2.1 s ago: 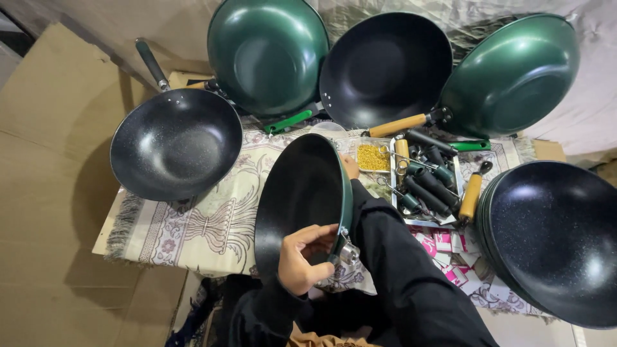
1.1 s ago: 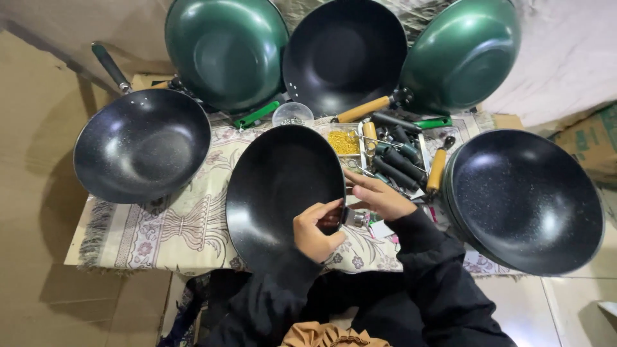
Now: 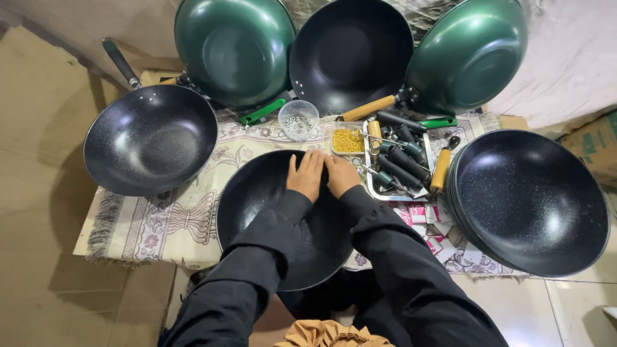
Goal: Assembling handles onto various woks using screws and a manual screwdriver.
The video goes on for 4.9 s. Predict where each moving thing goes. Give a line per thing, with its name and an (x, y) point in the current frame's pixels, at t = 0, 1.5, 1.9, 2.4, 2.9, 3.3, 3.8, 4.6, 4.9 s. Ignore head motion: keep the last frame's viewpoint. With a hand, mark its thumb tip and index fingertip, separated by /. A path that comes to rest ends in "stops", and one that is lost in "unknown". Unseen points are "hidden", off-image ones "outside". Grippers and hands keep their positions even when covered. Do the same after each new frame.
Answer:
black speckled wok with green outside and metal handle bracket: (286, 220) (304, 208) (303, 190) (305, 190) (300, 194) stops
red and white flag-pattern screwdriver: hidden hidden hidden hidden hidden hidden (394, 189) (403, 185) (409, 188)
left hand: (315, 178)/(323, 155) (243, 178)/(241, 171) (247, 160)/(246, 153) (248, 161)/(246, 151) (347, 163)/(354, 155) (380, 195)/(386, 178) (380, 201)/(389, 179) stops
right hand: (331, 176)/(325, 155) (352, 178)/(360, 173) (353, 162)/(360, 158) (354, 165)/(358, 152) (402, 181)/(402, 178) (403, 189)/(404, 185) (398, 186)/(408, 183) (400, 192)/(413, 181) (411, 187)/(414, 179)

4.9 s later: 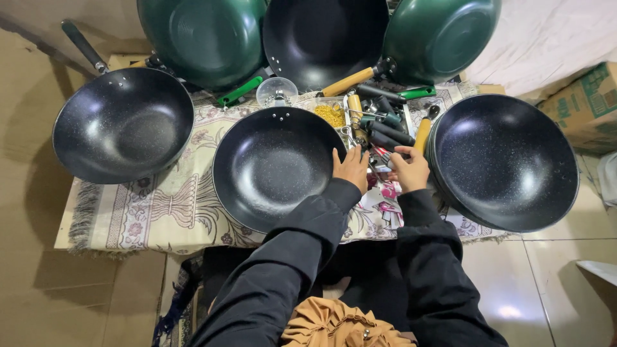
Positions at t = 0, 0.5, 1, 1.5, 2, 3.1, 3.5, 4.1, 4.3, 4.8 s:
red and white flag-pattern screwdriver: (389, 159) (397, 166) (330, 144) (273, 154) (275, 149) stops
left hand: (364, 177)/(367, 152) (359, 174)/(356, 153) (321, 166)/(323, 164) (281, 167)/(275, 161) (274, 161)/(270, 153) (272, 161)/(270, 154) (276, 164)/(271, 154) stops
right hand: (390, 157)/(393, 149) (414, 162)/(413, 156) (354, 154)/(351, 142) (271, 177)/(278, 164) (270, 170)/(273, 158) (267, 173)/(273, 157) (268, 171)/(274, 155) stops

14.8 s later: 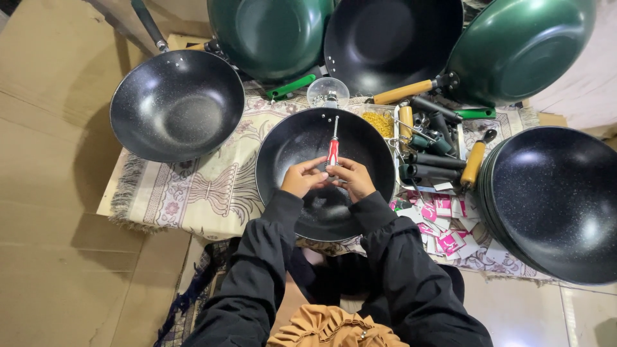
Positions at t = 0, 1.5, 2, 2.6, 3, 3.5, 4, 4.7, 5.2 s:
red and white flag-pattern screwdriver: (334, 150) (333, 149) (333, 148) (334, 147) (335, 148) (335, 148) (337, 149) (337, 149) (351, 148)
left hand: (329, 176)/(325, 158) (328, 173)/(324, 153) (328, 174)/(325, 153) (330, 178)/(328, 154) (328, 177)/(326, 154) (328, 176)/(327, 154) (332, 180)/(331, 156) (332, 176)/(329, 153) (356, 172)/(350, 148)
right hand: (326, 169)/(329, 161) (324, 168)/(332, 155) (324, 169)/(333, 152) (331, 164)/(337, 152) (329, 164)/(337, 152) (331, 164)/(337, 147) (330, 162)/(338, 149) (332, 162)/(339, 153) (345, 166)/(352, 149)

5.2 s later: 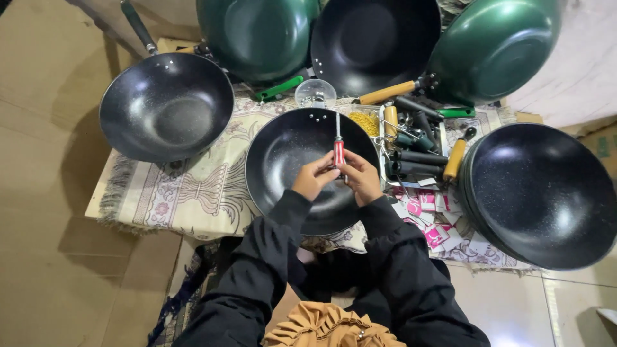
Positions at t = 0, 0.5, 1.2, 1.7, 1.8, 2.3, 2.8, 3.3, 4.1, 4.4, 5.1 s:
black speckled wok with green outside and metal handle bracket: (312, 172) (312, 172) (312, 172) (312, 172) (312, 172) (312, 170) (306, 171) (298, 172) (295, 171) (294, 182) (291, 184)
red and white flag-pattern screwdriver: (338, 148) (397, 161) (412, 152) stops
left hand: (343, 172)/(337, 149) (386, 183)/(395, 156) (400, 173)/(409, 151) (399, 173)/(411, 153) (400, 175)/(410, 152) (382, 179)/(382, 150) (370, 212)/(376, 190) (346, 163)/(356, 155) (361, 160)/(359, 142) (362, 158)/(355, 145) (397, 182)/(400, 156)
right hand: (332, 166)/(339, 149) (389, 173)/(403, 154) (408, 164)/(418, 149) (411, 161)/(424, 147) (410, 162)/(426, 147) (382, 159)/(381, 149) (368, 161)/(367, 145) (363, 182)/(363, 153) (356, 193)/(364, 174) (359, 197)/(365, 178) (406, 179)/(406, 162)

